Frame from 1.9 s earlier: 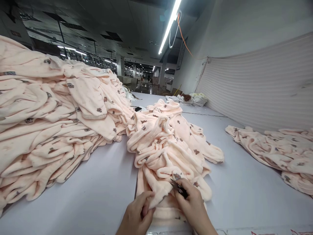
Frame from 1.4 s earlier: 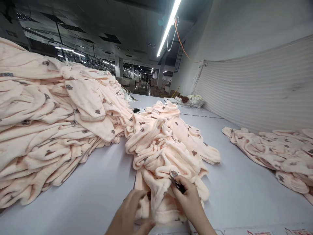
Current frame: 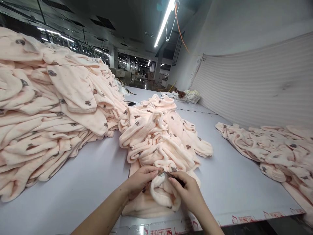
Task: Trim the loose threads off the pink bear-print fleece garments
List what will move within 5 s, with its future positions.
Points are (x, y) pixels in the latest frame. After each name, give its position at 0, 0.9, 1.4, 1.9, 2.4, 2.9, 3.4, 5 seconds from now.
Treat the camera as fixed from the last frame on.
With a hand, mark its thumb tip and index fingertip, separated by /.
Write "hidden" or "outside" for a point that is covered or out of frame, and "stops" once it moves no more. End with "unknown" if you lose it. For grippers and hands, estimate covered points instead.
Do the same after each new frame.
black thread snips: (175, 178) (142, 204) (147, 198) (155, 185) (155, 183) (159, 183) (146, 217) hidden
bunch of pink bear-print fleece garments: (156, 153) (156, 160) (156, 157) (154, 154) (152, 150) (152, 152) (156, 155) hidden
left hand: (161, 172)/(166, 175) (129, 205)/(127, 205) (129, 201)/(126, 207) (139, 193)/(145, 189) (142, 173)/(150, 170) (148, 175)/(155, 176) (153, 165)/(158, 170) unknown
right hand: (170, 180)/(167, 177) (147, 207)/(142, 198) (148, 203)/(143, 192) (158, 190)/(151, 186) (153, 184)/(150, 179) (155, 180)/(152, 179) (148, 221)/(146, 211) unknown

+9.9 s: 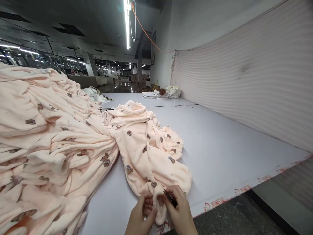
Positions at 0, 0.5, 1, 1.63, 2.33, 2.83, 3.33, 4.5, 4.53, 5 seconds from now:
black thread snips: (170, 197) (158, 203) (163, 192) (158, 203) (184, 189) (188, 196) (188, 184) (178, 198) stops
pink bear-print fleece garment: (142, 149) (139, 149) (139, 149) (139, 149) (137, 147) (139, 146) (138, 145) stops
left hand: (157, 206)/(155, 196) (147, 201)/(151, 195) (149, 198)/(153, 194) (132, 201)/(137, 203) unknown
right hand: (165, 193)/(165, 196) (158, 205)/(152, 193) (157, 193)/(159, 186) (152, 205)/(152, 196) (187, 193)/(180, 177) (192, 197)/(182, 186) (182, 177)/(179, 186) (180, 198)/(173, 191) (180, 197)/(172, 191) (178, 195)/(173, 190)

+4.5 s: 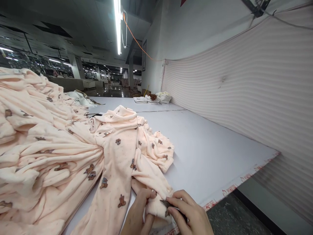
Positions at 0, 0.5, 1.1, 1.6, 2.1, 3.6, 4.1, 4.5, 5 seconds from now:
black thread snips: (170, 208) (171, 207) (175, 197) (170, 205) (168, 204) (170, 199) (159, 190) (157, 193) (149, 203)
pink bear-print fleece garment: (126, 155) (127, 155) (126, 154) (126, 155) (125, 156) (120, 157) stops
left hand: (148, 212)/(154, 199) (148, 210)/(154, 198) (157, 198)/(162, 207) (152, 191)/(163, 198) (152, 191)/(164, 196) (136, 209)/(137, 198) (139, 201)/(144, 198) (137, 194)/(143, 203) (135, 194)/(138, 201)
right hand: (172, 208)/(164, 201) (170, 206)/(165, 200) (171, 197)/(173, 200) (166, 206)/(161, 197) (163, 208)/(158, 200) (164, 197)/(160, 192) (158, 191)/(157, 191) (151, 193)/(152, 192) (147, 207)/(142, 202)

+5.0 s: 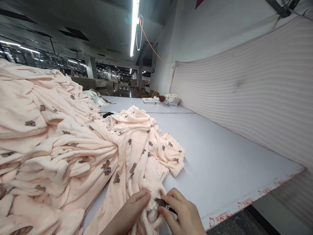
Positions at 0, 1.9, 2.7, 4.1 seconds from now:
black thread snips: (165, 205) (180, 171) (167, 174) (175, 171)
pink bear-print fleece garment: (167, 150) (162, 162) (159, 158) (157, 162)
left hand: (152, 193)/(154, 201) (158, 194)/(157, 184) (156, 163)/(162, 164) (161, 178)/(159, 173)
right hand: (162, 208)/(157, 202) (174, 168)/(172, 173) (165, 174)/(162, 167) (169, 168)/(168, 170)

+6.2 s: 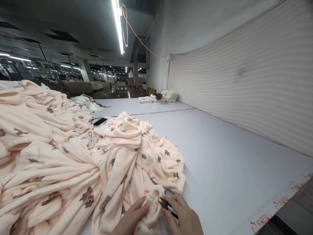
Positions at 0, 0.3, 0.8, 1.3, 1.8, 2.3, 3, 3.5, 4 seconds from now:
black thread snips: (168, 207) (169, 200) (165, 207) (168, 212) (169, 205) outside outside outside (162, 232)
pink bear-print fleece garment: (118, 170) (118, 170) (118, 170) (118, 170) (118, 170) (118, 170) (112, 191) (117, 193) (117, 193)
pink bear-print fleece garment: (148, 183) (148, 183) (148, 184) (148, 184) (148, 183) (145, 190) (144, 205) (144, 211) (144, 203)
right hand: (165, 210)/(161, 199) (164, 198)/(165, 200) (160, 204)/(159, 207) (164, 213)/(160, 203) (164, 207)/(160, 209) outside outside outside (153, 230)/(153, 230)

